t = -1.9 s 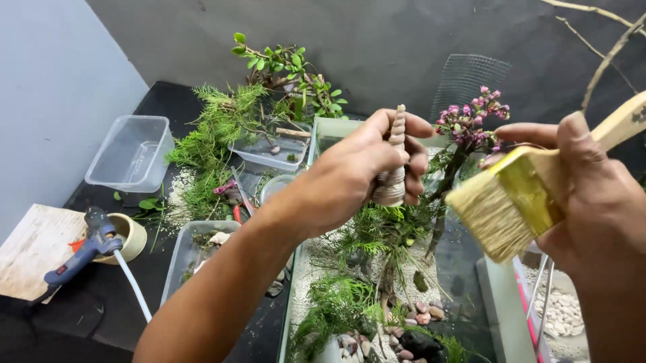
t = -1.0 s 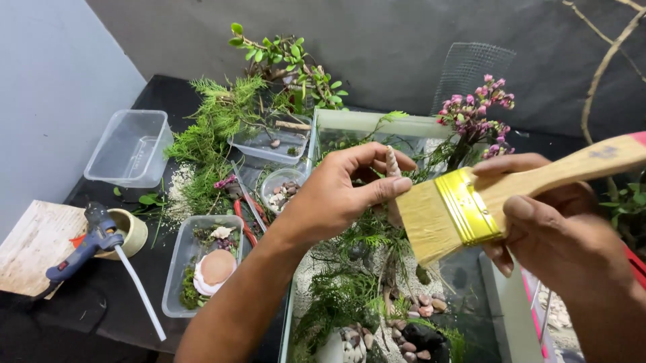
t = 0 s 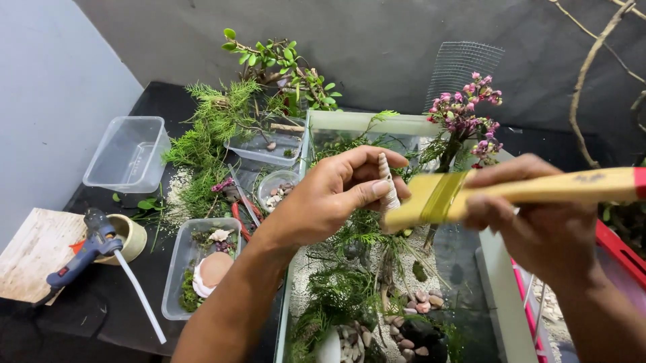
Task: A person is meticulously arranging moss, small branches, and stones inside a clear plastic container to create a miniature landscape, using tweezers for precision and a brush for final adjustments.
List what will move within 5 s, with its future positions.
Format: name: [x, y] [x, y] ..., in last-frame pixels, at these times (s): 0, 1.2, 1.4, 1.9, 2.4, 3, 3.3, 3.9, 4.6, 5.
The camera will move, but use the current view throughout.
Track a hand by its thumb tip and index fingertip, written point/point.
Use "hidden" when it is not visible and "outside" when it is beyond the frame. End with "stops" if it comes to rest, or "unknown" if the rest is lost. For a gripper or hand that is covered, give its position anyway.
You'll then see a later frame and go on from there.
wooden paintbrush with red tip: [495, 194] [553, 201] [495, 254] [487, 280] [515, 246] [497, 277] [463, 315] [487, 278] [487, 257] [470, 261]
white spiral cone seashell: [389, 186] [390, 191] [384, 188] [387, 187] [389, 195] [379, 197] [379, 195] [379, 194] [383, 205] [387, 205]
left hand: [387, 185]/[405, 165] [385, 174]/[376, 165] [388, 180]/[377, 168] [388, 175]/[369, 170] [393, 177]/[368, 178] [392, 174]/[354, 179] [387, 165]/[348, 171] [387, 164]/[348, 171] [401, 198]/[377, 193] [404, 217]/[390, 207]
right hand: [484, 193]/[479, 182] [549, 193]/[558, 178] [468, 258]/[474, 224] [459, 303]/[452, 254] [473, 277]/[480, 223] [468, 285]/[460, 247] [421, 321]/[431, 288] [456, 290]/[452, 269] [457, 266]/[448, 238] [464, 273]/[449, 235]

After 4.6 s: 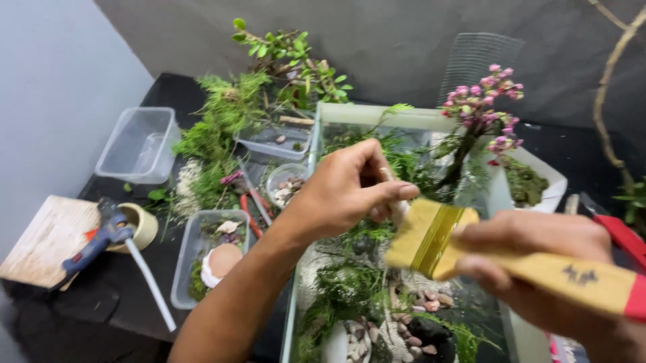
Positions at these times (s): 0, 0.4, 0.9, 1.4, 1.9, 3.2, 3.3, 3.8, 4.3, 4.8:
wooden paintbrush with red tip: [505, 257] [485, 260] [501, 258] [534, 197] [517, 240] [570, 199] [539, 215] [538, 247] [538, 257] [591, 235]
white spiral cone seashell: [396, 200] [400, 201] [403, 203] [407, 216] [410, 213] [408, 215] [408, 214] [407, 226] [405, 234] [414, 239]
left hand: [414, 193]/[390, 187] [417, 213]/[403, 203] [413, 205]/[415, 197] [411, 209]/[425, 196] [415, 213]/[433, 200] [407, 198]/[420, 185] [408, 203]/[419, 189] [413, 213]/[408, 199] [418, 219]/[395, 208] [421, 216]/[395, 209]
right hand: [473, 265]/[464, 236] [478, 273]/[464, 233] [497, 254]/[484, 226] [510, 195]/[507, 189] [499, 227]/[484, 216] [549, 179]/[525, 189] [512, 204]/[495, 200] [497, 250]/[495, 226] [518, 256]/[501, 236] [586, 218]/[558, 213]

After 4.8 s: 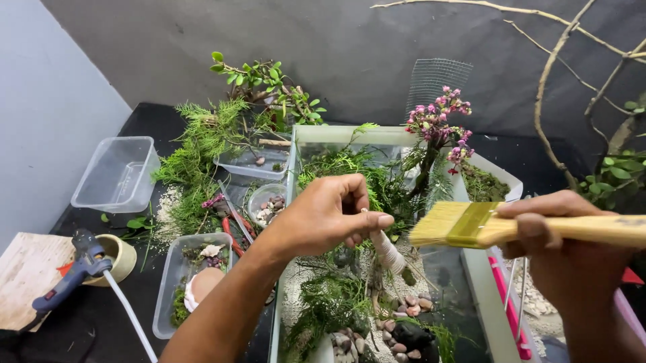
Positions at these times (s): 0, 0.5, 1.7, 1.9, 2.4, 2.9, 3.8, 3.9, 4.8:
wooden paintbrush with red tip: [530, 228] [500, 261] [493, 259] [490, 256] [498, 262] [483, 209] [520, 224] [506, 230] [509, 212]
white spiral cone seashell: [384, 245] [376, 232] [375, 211] [375, 214] [370, 196] [368, 197] [374, 203] [377, 207] [383, 226]
left hand: [388, 223]/[364, 219] [382, 211]/[353, 211] [367, 211]/[381, 195] [370, 221]/[379, 209] [368, 208]/[369, 208] [370, 211]/[367, 206] [369, 210]/[379, 206] [370, 218]/[384, 210] [375, 234]/[392, 220]
right hand: [523, 213]/[504, 212] [494, 261]/[476, 242] [468, 248]/[451, 229] [469, 248]/[459, 212] [473, 252]/[454, 211] [453, 209]/[422, 177] [497, 215]/[459, 190] [481, 222]/[448, 194] [488, 194]/[469, 164]

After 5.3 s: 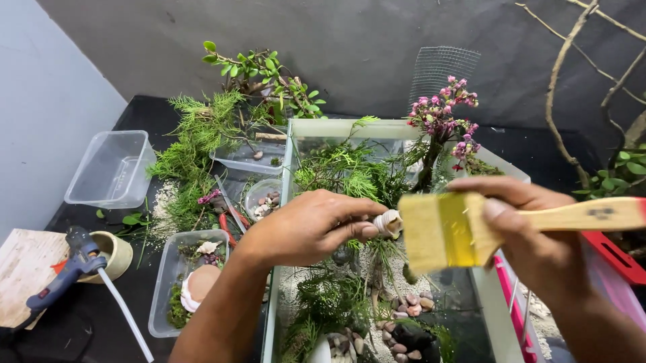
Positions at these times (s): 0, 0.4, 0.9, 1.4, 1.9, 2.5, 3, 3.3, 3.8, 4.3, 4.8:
wooden paintbrush with red tip: [520, 222] [508, 229] [513, 214] [523, 217] [506, 221] [510, 232] [505, 255] [497, 274] [476, 285] [499, 261] [476, 291]
white spiral cone seashell: [382, 224] [379, 228] [379, 235] [381, 228] [374, 226] [375, 234] [372, 232] [370, 235] [361, 240] [370, 243] [370, 241]
left hand: [371, 233]/[389, 217] [374, 234]/[388, 221] [374, 237]/[392, 229] [372, 232]/[390, 226] [373, 248]/[374, 225] [376, 260]/[379, 233] [377, 254]/[372, 233] [376, 254]/[373, 241] [374, 253]/[374, 243] [378, 253]/[373, 252] [375, 241]/[368, 248]
right hand: [486, 205]/[456, 186] [472, 208]/[447, 190] [484, 193]/[460, 170] [485, 204]/[451, 191] [471, 201]/[441, 190] [478, 215]/[451, 193] [474, 233]/[467, 198] [463, 255]/[447, 226] [438, 270]/[411, 240] [449, 253]/[435, 208] [437, 278]/[405, 251]

